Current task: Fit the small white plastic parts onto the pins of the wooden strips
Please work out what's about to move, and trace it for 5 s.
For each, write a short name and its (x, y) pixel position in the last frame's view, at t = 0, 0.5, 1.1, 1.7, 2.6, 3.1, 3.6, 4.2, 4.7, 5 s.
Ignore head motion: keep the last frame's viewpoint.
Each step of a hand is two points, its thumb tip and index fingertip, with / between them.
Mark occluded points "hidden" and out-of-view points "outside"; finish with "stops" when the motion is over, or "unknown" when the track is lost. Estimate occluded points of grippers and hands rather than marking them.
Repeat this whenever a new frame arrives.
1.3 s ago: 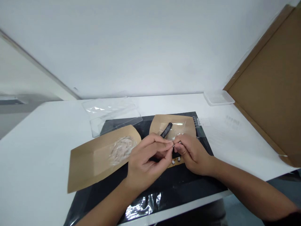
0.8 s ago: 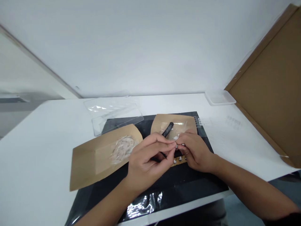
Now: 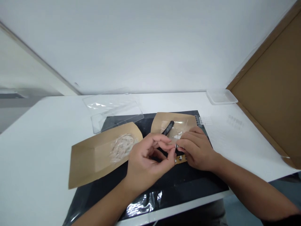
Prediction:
small metal pin with white tip: (177, 147) (176, 149) (178, 146) (178, 144) (177, 139) (164, 159) hidden hidden hidden hidden
small metal pin with white tip: (181, 158) (181, 158) (181, 158) (181, 158) (181, 158) (181, 158) (181, 158) (180, 157) (180, 151) (179, 149)
left hand: (174, 151)/(172, 142) (175, 150)/(169, 145) (175, 150)/(171, 147) (175, 148)/(178, 145) (171, 144)/(177, 141) (161, 159)/(165, 162) (170, 163)/(164, 168) (169, 163)/(166, 165) (173, 156)/(179, 150) (174, 152)/(180, 149)
right hand: (181, 145)/(178, 150) (180, 147)/(176, 150) (180, 148)/(178, 151) (181, 146)/(176, 148) (172, 155)/(172, 136) (179, 175)/(178, 157) (180, 158)/(184, 158) (181, 156)/(182, 157) (179, 154)/(179, 152) (179, 155)/(182, 153)

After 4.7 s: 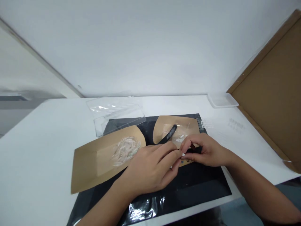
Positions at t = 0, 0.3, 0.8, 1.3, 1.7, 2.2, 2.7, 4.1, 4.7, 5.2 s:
small metal pin with white tip: (183, 154) (183, 153) (184, 151) (183, 155) (183, 155) (181, 148) stops
left hand: (177, 160)/(183, 154) (178, 156)/(184, 153) (179, 153)/(185, 152) (180, 155)/(183, 157) (178, 156)/(183, 157) (176, 151)/(182, 147) (176, 152)/(180, 152) (175, 148)/(181, 146) (175, 152)/(182, 150) (176, 152)/(183, 150)
right hand: (182, 158)/(183, 156) (183, 159)/(186, 157) (186, 158)/(191, 155) (184, 159)/(188, 159) (184, 161)/(187, 159) (181, 154)/(184, 147) (180, 155)/(185, 151) (181, 150)/(181, 147) (181, 150)/(182, 149) (182, 147)/(182, 148)

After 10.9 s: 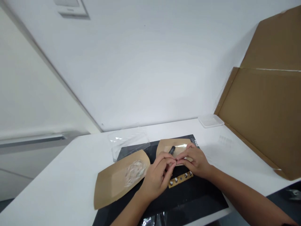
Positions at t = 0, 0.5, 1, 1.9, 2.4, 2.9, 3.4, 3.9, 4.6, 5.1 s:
small metal pin with white tip: (176, 161) (175, 160) (177, 155) (178, 157) (177, 155) (178, 158) (176, 162) stops
left hand: (172, 165)/(176, 164) (170, 163)/(175, 159) (164, 161)/(172, 149) (183, 220)/(186, 206) (165, 163)/(174, 149) (172, 165)/(177, 159) (172, 164)/(175, 161) (172, 165)/(176, 159) (172, 163)/(176, 161) (172, 161)/(175, 161)
right hand: (177, 161)/(177, 161) (174, 166)/(175, 159) (178, 156)/(175, 150) (179, 157)/(177, 156) (179, 157)/(174, 154) (179, 160)/(175, 163) (176, 165)/(176, 170) (176, 165)/(177, 170) (177, 164)/(175, 165) (177, 164)/(175, 166)

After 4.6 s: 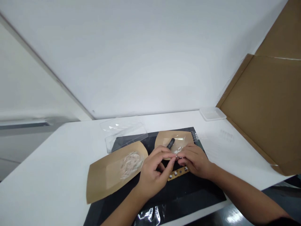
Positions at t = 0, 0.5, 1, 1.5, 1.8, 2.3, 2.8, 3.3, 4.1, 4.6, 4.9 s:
small metal pin with white tip: (177, 157) (176, 157) (177, 157) (177, 159) (177, 159) (178, 158) (188, 142) (225, 162) hidden hidden (181, 171)
left hand: (173, 158)/(177, 157) (173, 157)/(177, 157) (174, 160)/(179, 159) (174, 161)/(178, 161) (172, 163)/(177, 161) (174, 162)/(179, 160) (171, 157)/(177, 153) (183, 170)/(183, 170) (182, 172)/(178, 176) (173, 159)/(181, 152) (174, 159)/(183, 153)
right hand: (179, 160)/(176, 160) (179, 160)/(176, 161) (179, 158)/(176, 160) (179, 160)/(176, 161) (178, 161)/(176, 162) (179, 161)/(177, 162) (189, 141)/(183, 143) (229, 162)/(222, 160) (184, 170)/(182, 171) (184, 170)/(180, 164) (189, 171)/(187, 172)

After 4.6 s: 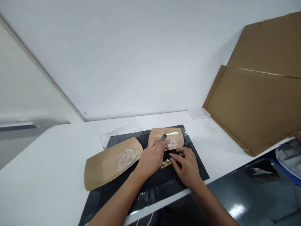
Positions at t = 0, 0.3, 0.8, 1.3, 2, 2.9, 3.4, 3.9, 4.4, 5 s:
left hand: (164, 147)/(171, 140) (165, 148)/(173, 141) (170, 148)/(169, 150) (165, 146)/(171, 138) (167, 147)/(171, 143) (162, 145)/(167, 142) (158, 142)/(161, 138) (165, 139)/(165, 142) (158, 138)/(165, 125) (170, 144)/(176, 137)
right hand: (174, 158)/(171, 154) (178, 157)/(177, 158) (185, 155)/(180, 155) (185, 155)/(181, 152) (191, 152)/(185, 147) (185, 155)/(182, 154) (173, 126)/(167, 128) (172, 136)/(171, 137) (174, 134)/(165, 132) (181, 132)/(164, 144)

